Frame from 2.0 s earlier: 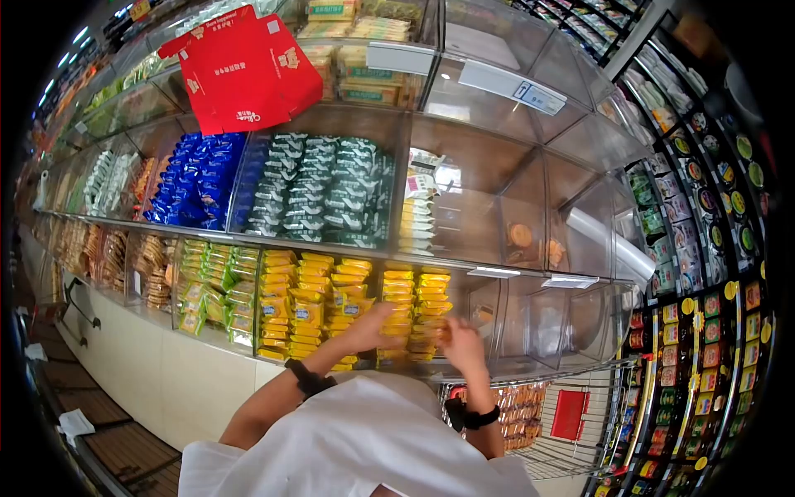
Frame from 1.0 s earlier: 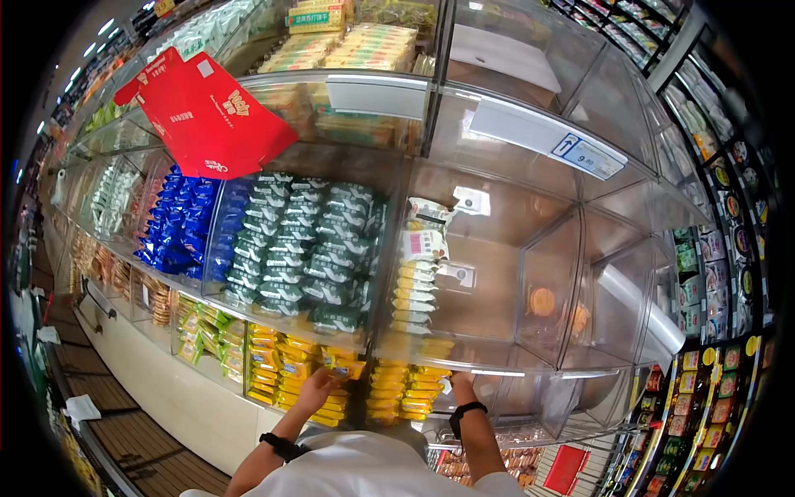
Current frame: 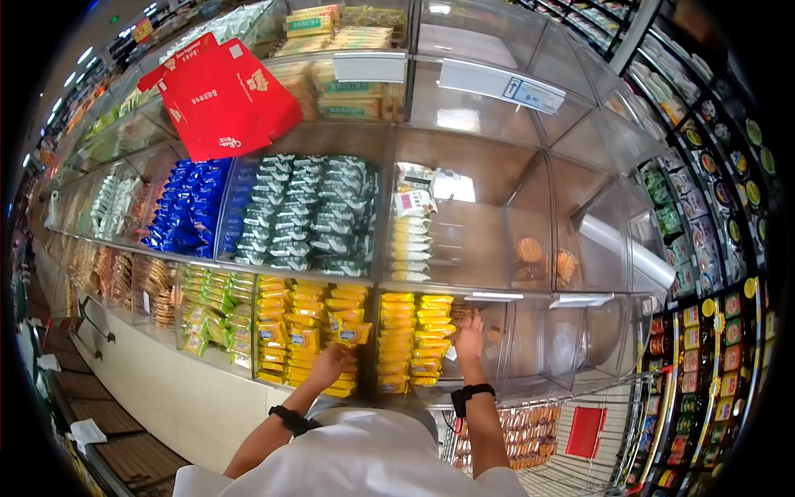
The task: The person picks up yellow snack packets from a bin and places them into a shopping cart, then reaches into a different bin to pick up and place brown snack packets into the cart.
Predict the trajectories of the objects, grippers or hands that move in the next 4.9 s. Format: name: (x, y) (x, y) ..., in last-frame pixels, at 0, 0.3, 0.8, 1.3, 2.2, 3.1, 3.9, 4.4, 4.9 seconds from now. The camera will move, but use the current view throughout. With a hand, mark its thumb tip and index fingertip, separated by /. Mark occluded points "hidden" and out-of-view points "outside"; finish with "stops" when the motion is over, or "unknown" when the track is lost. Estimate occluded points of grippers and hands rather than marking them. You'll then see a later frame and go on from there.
bunch of brown snack packets: hidden hidden hidden hidden hidden hidden hidden (457, 461) (488, 372)
wire shopping cart with red trim: (553, 435) (553, 435) (541, 441) (526, 444) (502, 452) stops
left hand: (349, 357)/(346, 351) (344, 369)/(343, 362) (338, 376)/(339, 366) (357, 384)/(358, 369) (359, 381)/(364, 369) (357, 386)/(362, 372) (358, 386)/(361, 372) (355, 383)/(355, 370) (355, 380)/(357, 367)
right hand: (463, 328)/(466, 316) (484, 363)/(492, 355) (440, 441)/(461, 442) (423, 444)/(449, 441) (413, 437)/(423, 435) (407, 424)/(431, 418) (393, 433)/(425, 425) (448, 458)/(489, 454) (488, 378)/(513, 353)

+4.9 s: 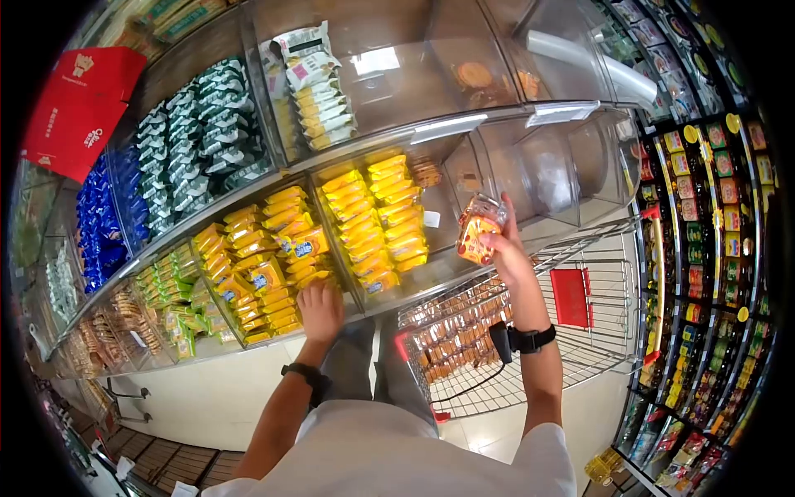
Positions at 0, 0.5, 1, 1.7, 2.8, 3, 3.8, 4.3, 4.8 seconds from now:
bunch of brown snack packets: (481, 229) (443, 204) (440, 206) (435, 199) (431, 198) (437, 198) (436, 208) stops
right hand: (481, 237)/(501, 197) (438, 220)/(424, 180) (448, 231)/(430, 197) (434, 196)/(425, 177) (441, 219)/(432, 173) (443, 205)/(449, 168) (448, 305)/(479, 291) (449, 300)/(470, 282) (455, 295)/(473, 279)

